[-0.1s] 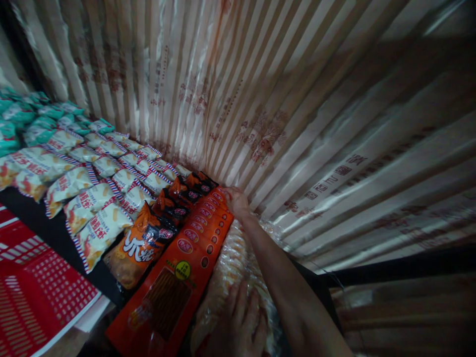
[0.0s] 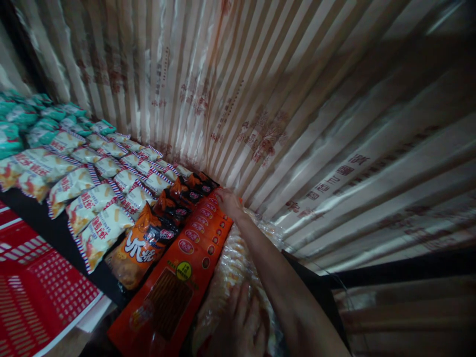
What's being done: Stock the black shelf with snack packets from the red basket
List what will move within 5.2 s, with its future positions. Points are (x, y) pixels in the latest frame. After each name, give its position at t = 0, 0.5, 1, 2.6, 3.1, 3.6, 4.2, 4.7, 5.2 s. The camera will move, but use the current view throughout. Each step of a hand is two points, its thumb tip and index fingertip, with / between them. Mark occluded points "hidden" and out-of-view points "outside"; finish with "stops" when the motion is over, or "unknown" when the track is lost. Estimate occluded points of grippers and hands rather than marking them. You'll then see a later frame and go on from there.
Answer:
left hand: (262, 326)/(260, 306) (259, 323)/(256, 296) (261, 323)/(258, 298) (213, 247)/(216, 232) (213, 248)/(216, 235) stops
right hand: (219, 196)/(213, 196) (213, 199)/(209, 199) (212, 196)/(210, 198) (240, 209)/(234, 208) (235, 208)/(229, 209) unknown

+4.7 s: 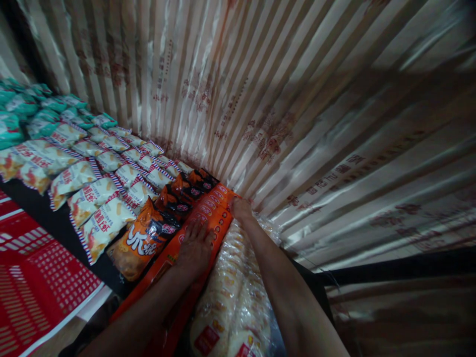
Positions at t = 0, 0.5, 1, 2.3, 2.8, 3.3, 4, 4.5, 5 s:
right hand: (231, 208)/(231, 206) (232, 208)/(231, 207) (234, 207)/(231, 206) (238, 204)/(233, 203) (234, 199)/(234, 202) (235, 197)/(234, 201) (239, 196)/(240, 202) (238, 201)/(233, 200) (237, 211)/(229, 208)

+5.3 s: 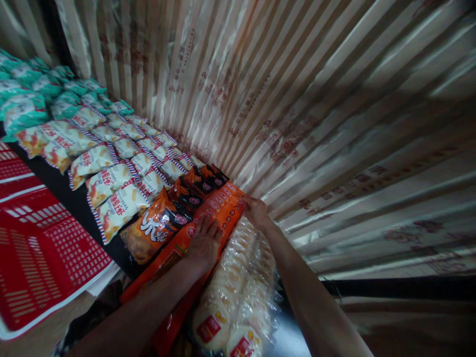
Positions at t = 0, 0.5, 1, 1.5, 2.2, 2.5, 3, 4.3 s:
right hand: (241, 204)/(236, 201) (243, 203)/(238, 202) (241, 204)/(236, 203) (240, 206)/(238, 205) (239, 207)/(240, 204) (241, 207)/(239, 203) (241, 205)/(239, 203) (242, 216)/(230, 215)

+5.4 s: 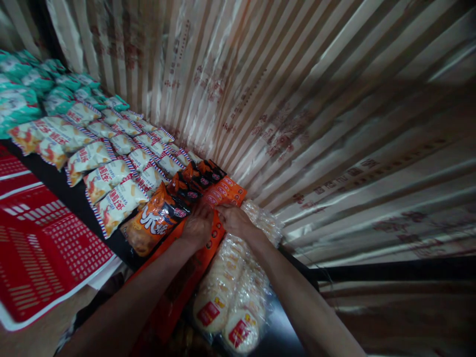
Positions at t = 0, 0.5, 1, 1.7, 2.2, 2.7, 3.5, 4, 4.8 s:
stack of long orange snack packets: (196, 245) (197, 244) (195, 244) (195, 244) (195, 252) (188, 256) (184, 247) (190, 246) (189, 247)
left hand: (210, 224)/(213, 210) (209, 222)/(211, 209) (200, 226)/(209, 216) (191, 234)/(201, 228) (198, 231)/(208, 228) (179, 254)/(193, 239) (147, 243)/(158, 231) (162, 250)/(175, 243) (174, 251)/(186, 244)

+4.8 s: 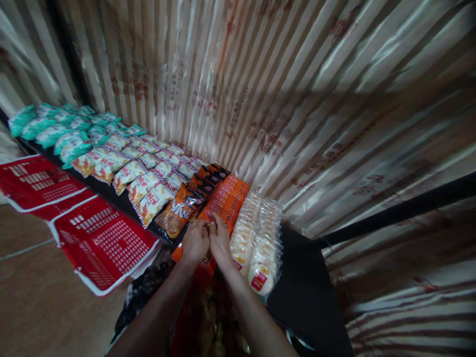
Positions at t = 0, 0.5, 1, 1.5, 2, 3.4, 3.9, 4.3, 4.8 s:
left hand: (203, 228)/(210, 224) (212, 228)/(216, 229) (215, 230)/(220, 232) (218, 235)/(225, 232) (241, 252)/(246, 252) (248, 254)/(250, 249) stops
right hand: (213, 222)/(209, 212) (220, 222)/(219, 214) (222, 225)/(222, 215) (240, 236)/(239, 225) (261, 236)/(260, 227) (244, 186)/(244, 187) (242, 185)/(241, 193) (242, 185)/(237, 190) (230, 190)/(229, 194)

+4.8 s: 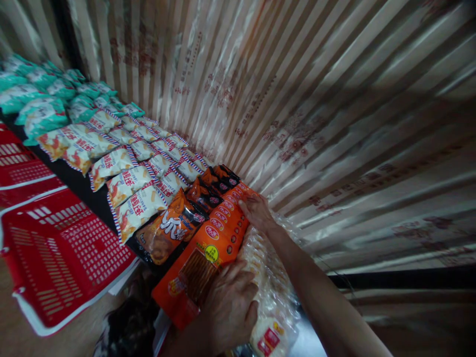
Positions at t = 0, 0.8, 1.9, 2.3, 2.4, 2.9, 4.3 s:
left hand: (258, 305)/(262, 294) (257, 303)/(260, 294) outside/(257, 356) outside outside outside/(246, 355) outside/(246, 351)
right hand: (239, 202)/(235, 205) (241, 203)/(237, 199) outside/(291, 341) outside/(277, 353) outside/(274, 356) outside/(275, 352) outside/(270, 355)

